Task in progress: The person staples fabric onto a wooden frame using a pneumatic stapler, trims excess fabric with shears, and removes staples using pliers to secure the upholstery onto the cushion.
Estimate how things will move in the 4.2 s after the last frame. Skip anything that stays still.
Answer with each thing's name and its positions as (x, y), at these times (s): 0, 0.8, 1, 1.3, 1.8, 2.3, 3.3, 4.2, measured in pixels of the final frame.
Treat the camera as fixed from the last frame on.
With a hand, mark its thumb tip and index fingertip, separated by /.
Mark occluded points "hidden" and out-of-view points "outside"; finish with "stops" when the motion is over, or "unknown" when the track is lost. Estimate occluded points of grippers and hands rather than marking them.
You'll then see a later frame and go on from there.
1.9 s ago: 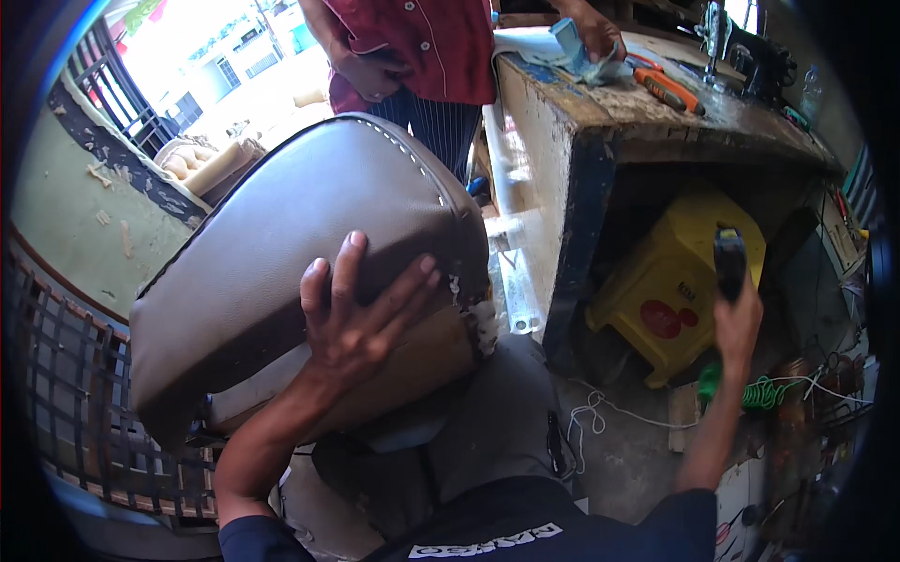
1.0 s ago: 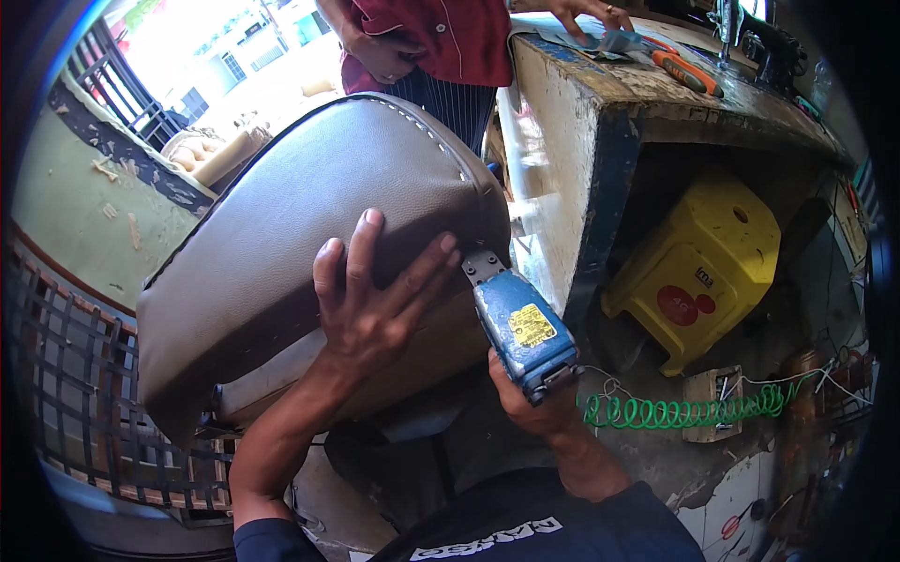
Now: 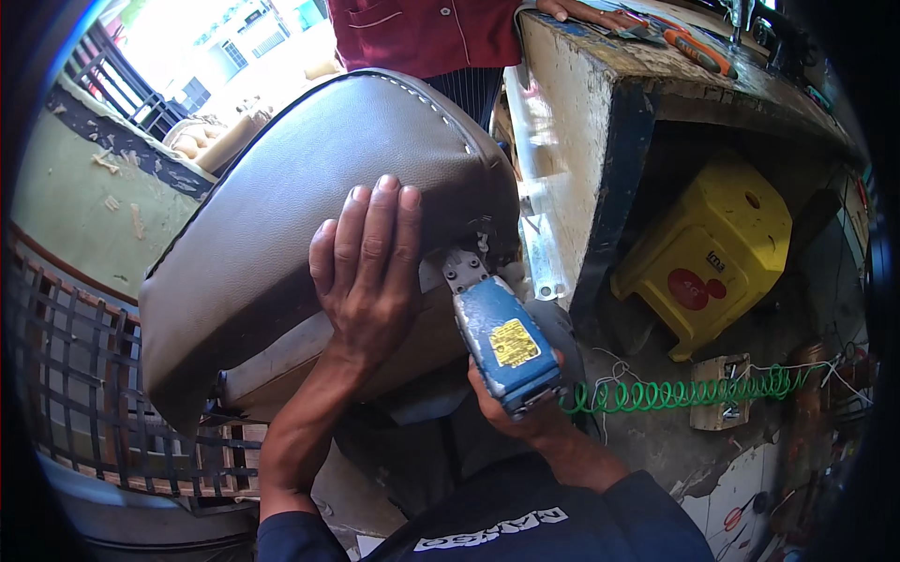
blue pneumatic stapler: (503, 337) (466, 326) (472, 316) (456, 329) (493, 349) (748, 189) hidden hidden
orange-handled shears: (661, 25) (661, 25) (661, 25) (661, 25) hidden hidden (644, 22) outside
brown leather-covered cushion frame: (326, 246) (304, 269) (295, 276) (288, 282) (312, 266) (328, 268) (323, 245) (302, 276)
left hand: (394, 240)/(403, 191) (353, 257)/(353, 193) (332, 282)/(321, 195) (297, 262)/(316, 192) (306, 251)/(316, 194) (423, 198)/(423, 133) (379, 273)/(370, 215) (286, 276)/(273, 238)
right hand: (464, 376)/(479, 330) (437, 375)/(451, 322) (440, 365)/(451, 322) (430, 376)/(433, 342) (482, 383)/(488, 341) (754, 211)/(758, 192) (619, 17)/(658, 26) unknown

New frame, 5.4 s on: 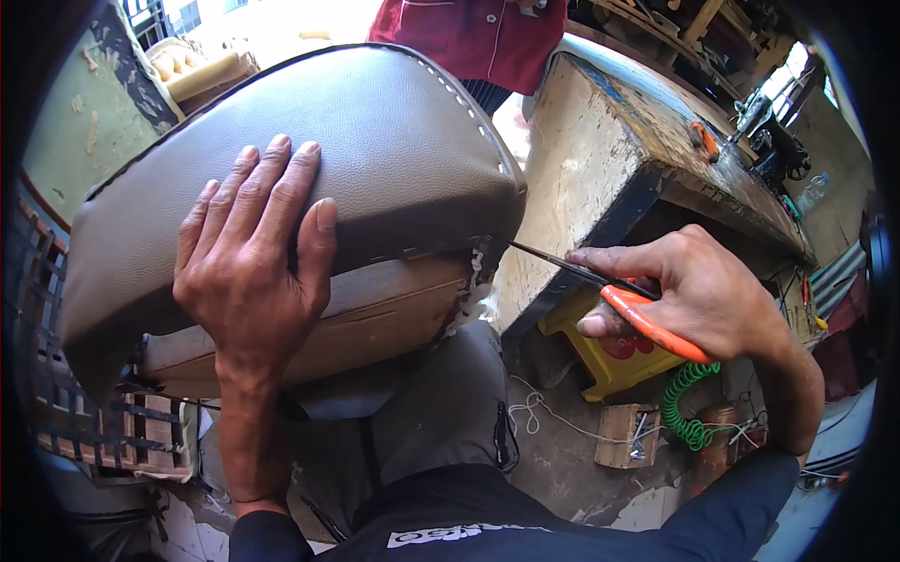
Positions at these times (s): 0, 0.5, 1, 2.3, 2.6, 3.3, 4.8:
orange-handled shears: (619, 291) (616, 191) (621, 263) (635, 279) (628, 275) (598, 194) (602, 182)
brown leather-covered cushion frame: (298, 225) (314, 212) (303, 213) (288, 213) (286, 215) (287, 225) (274, 258)
left hand: (321, 202)/(312, 154) (332, 225)/(321, 175) (325, 212)/(312, 163) (323, 207)/(312, 163) (327, 204)/(313, 165) (330, 229)/(319, 180) (338, 237)/(323, 191)
right hand: (593, 333)/(593, 275) (631, 235)/(590, 207) (614, 293)/(593, 248) (622, 315)/(598, 256) (616, 312)/(596, 253) (612, 246)/(565, 219) (625, 231)/(578, 205)

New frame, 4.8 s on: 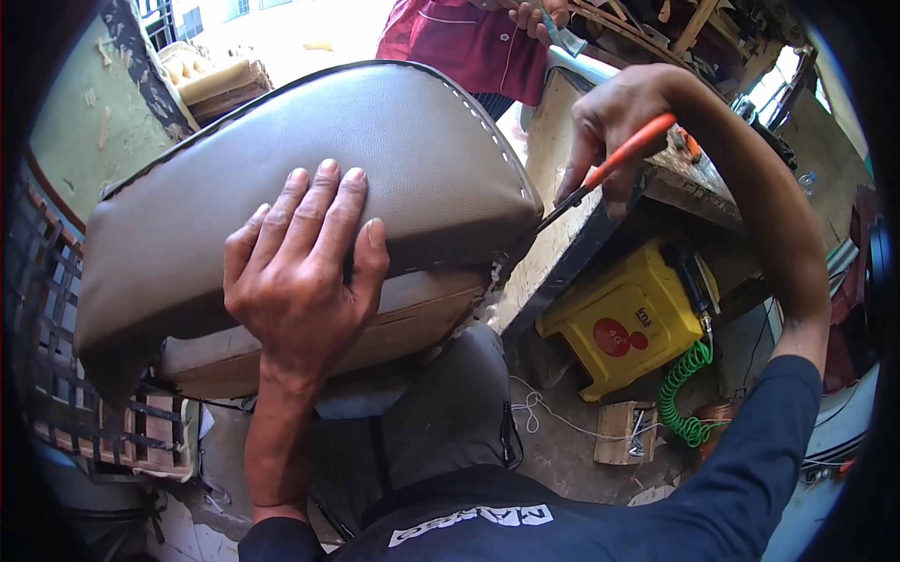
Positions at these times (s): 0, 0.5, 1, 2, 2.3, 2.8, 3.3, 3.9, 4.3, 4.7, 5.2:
orange-handled shears: (593, 178) (614, 279) (593, 236) (620, 294) (617, 286) (604, 280) (586, 168) (702, 123) (685, 164) stops
orange-handled pliers: (686, 143) (686, 143) (686, 143) (686, 143) (686, 143) (686, 143) (686, 143) (686, 143) (685, 142) (690, 137) (569, 280)
brown leather-covered cushion frame: (309, 235) (306, 227) (298, 224) (310, 237) (307, 234) (310, 217) (305, 228) (346, 226) (339, 227) (314, 245) (316, 238)
left hand: (368, 218)/(355, 179) (365, 208)/(356, 170) (367, 219)/(359, 174) (363, 208)/(351, 168) (364, 207)/(352, 166) (366, 204)/(353, 162) (364, 214)/(350, 171) (351, 202)/(344, 158) (347, 208)/(340, 163) (356, 198)/(343, 158) (346, 136)/(336, 116)
right hand: (614, 220)/(573, 200) (599, 299)/(584, 251) (601, 261)/(570, 227) (597, 321)/(589, 263) (594, 316)/(586, 260) (594, 301)/(579, 255) (608, 206)/(570, 191) (674, 142)/(670, 105) (674, 121)/(680, 123) (676, 119)/(687, 125) (564, 320)/(548, 285)

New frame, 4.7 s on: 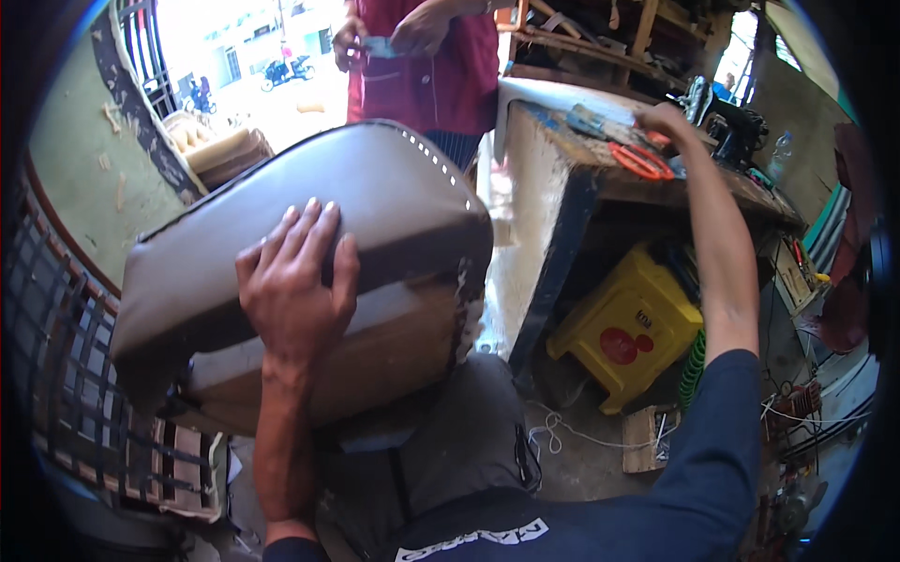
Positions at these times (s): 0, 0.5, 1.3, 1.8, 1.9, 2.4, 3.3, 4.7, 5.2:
orange-handled pliers: (650, 133) (541, 289) (503, 283) (508, 339) (502, 332) (496, 316) (546, 441) (563, 433) (563, 433)
brown leather-covered cushion frame: (309, 281) (312, 278) (311, 263) (314, 262) (318, 265) (307, 275) (313, 256) (321, 254) (328, 249)
left hand: (339, 240)/(326, 209) (326, 191)/(319, 176) (323, 204)/(314, 182) (318, 230)/(315, 206) (320, 234)/(318, 208) (324, 243)/(316, 210) (456, 248)/(449, 216) (454, 223)/(469, 207) (455, 227)/(469, 216)
right hand: (631, 120)/(644, 123) (540, 325)/(523, 297) (503, 295)/(521, 291) (492, 355)/(489, 338) (492, 353)/(482, 335) (491, 343)/(478, 338) (540, 450)/(548, 450) (447, 243)/(461, 244) (446, 246)/(462, 240)

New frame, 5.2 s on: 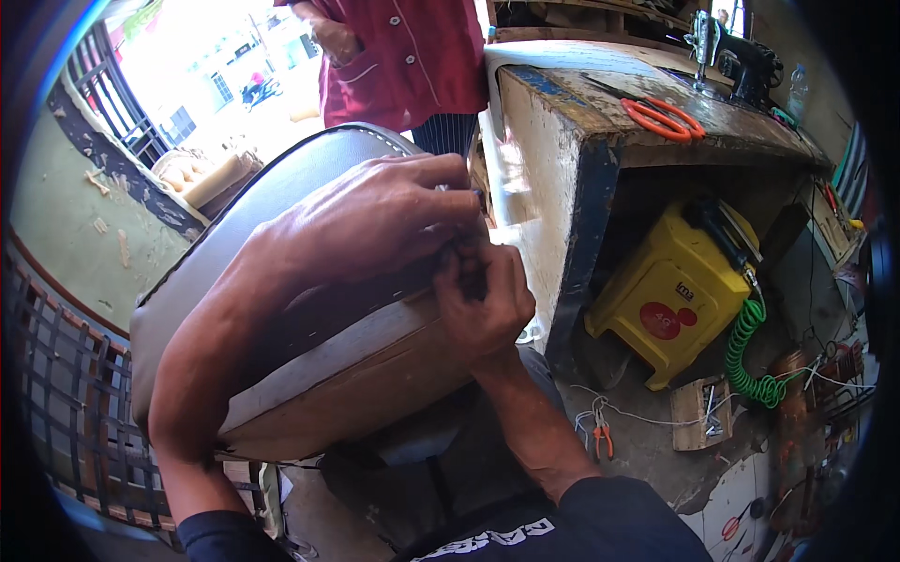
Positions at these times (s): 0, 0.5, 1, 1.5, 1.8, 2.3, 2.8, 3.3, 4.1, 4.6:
left hand: (448, 241)/(463, 225) (431, 245)/(445, 232) (422, 254)/(434, 235) (430, 293)/(436, 283) (427, 314)/(428, 305) (433, 321)/(433, 313) (437, 316)/(438, 306) (429, 316)/(432, 302) (456, 265)/(431, 263) (419, 301)/(452, 264)
right hand: (447, 258)/(463, 250) (438, 282)/(444, 259) (452, 266)/(466, 256) (460, 286)/(473, 278) (446, 283)/(469, 271) (486, 293)/(483, 306) (466, 299)/(466, 304) (455, 300)/(456, 300) (491, 293)/(490, 293) (487, 276)/(482, 278)

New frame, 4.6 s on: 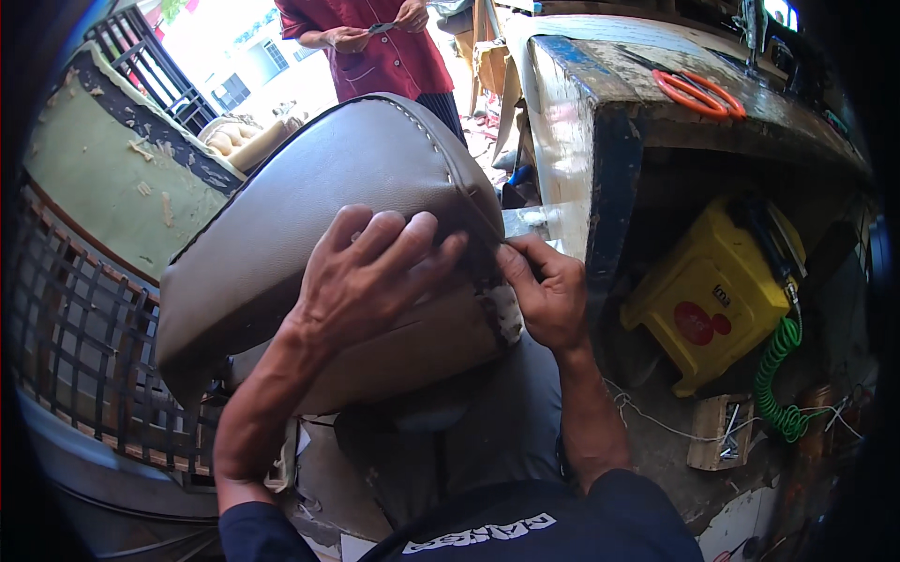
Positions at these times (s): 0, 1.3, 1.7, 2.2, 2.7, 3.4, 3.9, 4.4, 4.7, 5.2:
left hand: (424, 268)/(457, 233) (447, 265)/(448, 249) (416, 274)/(428, 261) (418, 254)/(439, 221) (404, 269)/(429, 226) (451, 299)/(455, 271) (443, 282)/(437, 271) (459, 275)/(458, 280) (453, 285)/(433, 272) (444, 265)/(449, 251)
right hand: (500, 249)/(498, 251) (475, 256)/(477, 263) (457, 263)/(458, 266) (461, 266)/(459, 271) (464, 262)/(463, 269) (465, 276)/(462, 278) (456, 269)/(453, 270) (463, 289)/(459, 287) (470, 286)/(465, 281) (462, 277)/(458, 274)

